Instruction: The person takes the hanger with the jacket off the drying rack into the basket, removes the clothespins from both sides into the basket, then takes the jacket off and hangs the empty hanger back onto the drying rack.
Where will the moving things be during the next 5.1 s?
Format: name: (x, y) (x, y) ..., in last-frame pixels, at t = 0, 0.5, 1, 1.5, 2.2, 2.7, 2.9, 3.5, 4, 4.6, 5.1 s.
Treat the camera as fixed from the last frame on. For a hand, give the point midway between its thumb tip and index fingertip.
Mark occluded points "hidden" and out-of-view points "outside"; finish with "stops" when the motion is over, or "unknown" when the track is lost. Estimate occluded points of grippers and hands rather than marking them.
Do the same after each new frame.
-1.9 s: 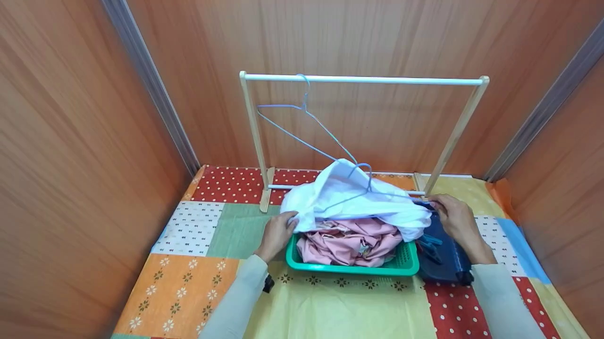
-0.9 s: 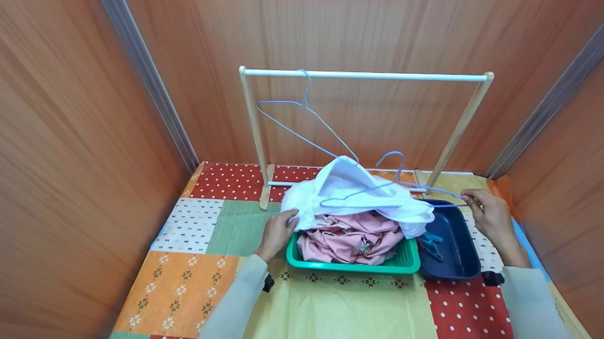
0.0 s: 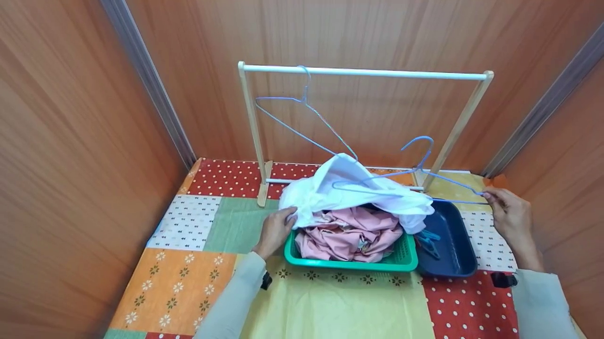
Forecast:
blue wire hanger: (415, 181) (424, 180) (434, 181) (458, 160) (436, 156) (431, 141) (429, 132) (415, 117) (405, 113) (390, 118) (382, 122)
right hand: (481, 192) (488, 199) (494, 201) (510, 199) (495, 185) (491, 170) (490, 161) (476, 141) (462, 136) (443, 137) (435, 140)

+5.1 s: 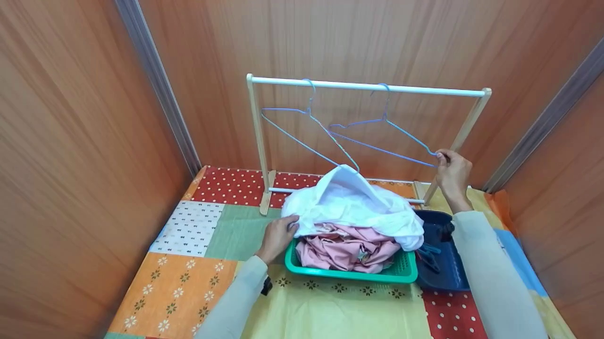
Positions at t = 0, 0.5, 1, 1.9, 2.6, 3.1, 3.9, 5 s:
left hand: (295, 221) (295, 221) (295, 222) (288, 215) (284, 212) (287, 212) (314, 228) (291, 203)
right hand: (435, 153) (441, 148) (447, 170) (416, 211) (409, 214) (408, 215) (381, 231) (398, 203)

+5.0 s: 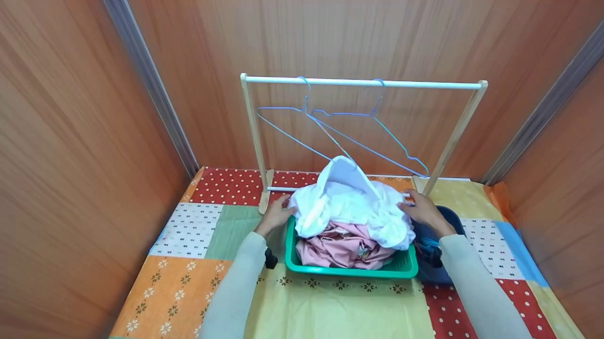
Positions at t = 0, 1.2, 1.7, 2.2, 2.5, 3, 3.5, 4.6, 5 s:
white hooded jacket: (350, 202) (352, 203) (354, 208) stops
left hand: (289, 202) (298, 188) (319, 213) (320, 247) (316, 230) (303, 205) (307, 197) (310, 194) (317, 195)
right hand: (397, 198) (399, 192) (382, 209) (376, 238) (377, 227) (390, 206) (392, 196) (398, 191) (393, 191)

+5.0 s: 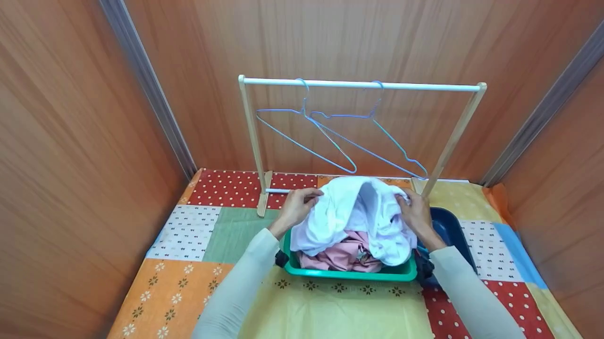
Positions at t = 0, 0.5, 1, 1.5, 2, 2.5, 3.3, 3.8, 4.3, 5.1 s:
white hooded jacket: (354, 213) (352, 216) (351, 220) (351, 219) (351, 219) (349, 218) (348, 215) (349, 214) (351, 222) (350, 225)
left hand: (316, 198) (321, 217) (322, 244) (316, 224) (309, 203) (311, 200) (313, 192) (321, 194) (329, 249) (320, 241)
right hand: (392, 193) (363, 213) (353, 247) (360, 233) (368, 200) (358, 196) (362, 198) (366, 203) (361, 235) (362, 240)

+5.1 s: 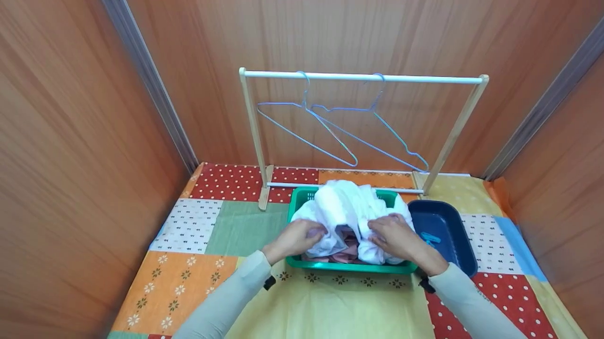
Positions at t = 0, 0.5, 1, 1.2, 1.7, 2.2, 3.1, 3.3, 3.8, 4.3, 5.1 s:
left hand: (321, 233) (310, 197) (315, 202) (316, 205) (317, 202) (316, 193) (314, 237) (311, 231) (325, 231) (331, 248) (320, 254)
right hand: (362, 233) (360, 200) (350, 192) (347, 193) (347, 197) (357, 196) (366, 225) (366, 222) (372, 222) (366, 235) (352, 253)

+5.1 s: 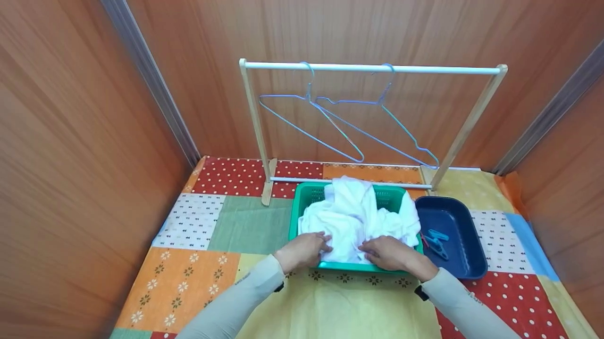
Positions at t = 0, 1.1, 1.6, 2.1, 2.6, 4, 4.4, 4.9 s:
left hand: (324, 253) (333, 219) (351, 199) (349, 199) (348, 190) (341, 257) stops
right hand: (357, 252) (392, 211) (406, 199) (407, 204) (410, 203) (365, 247) (362, 249) (359, 249)

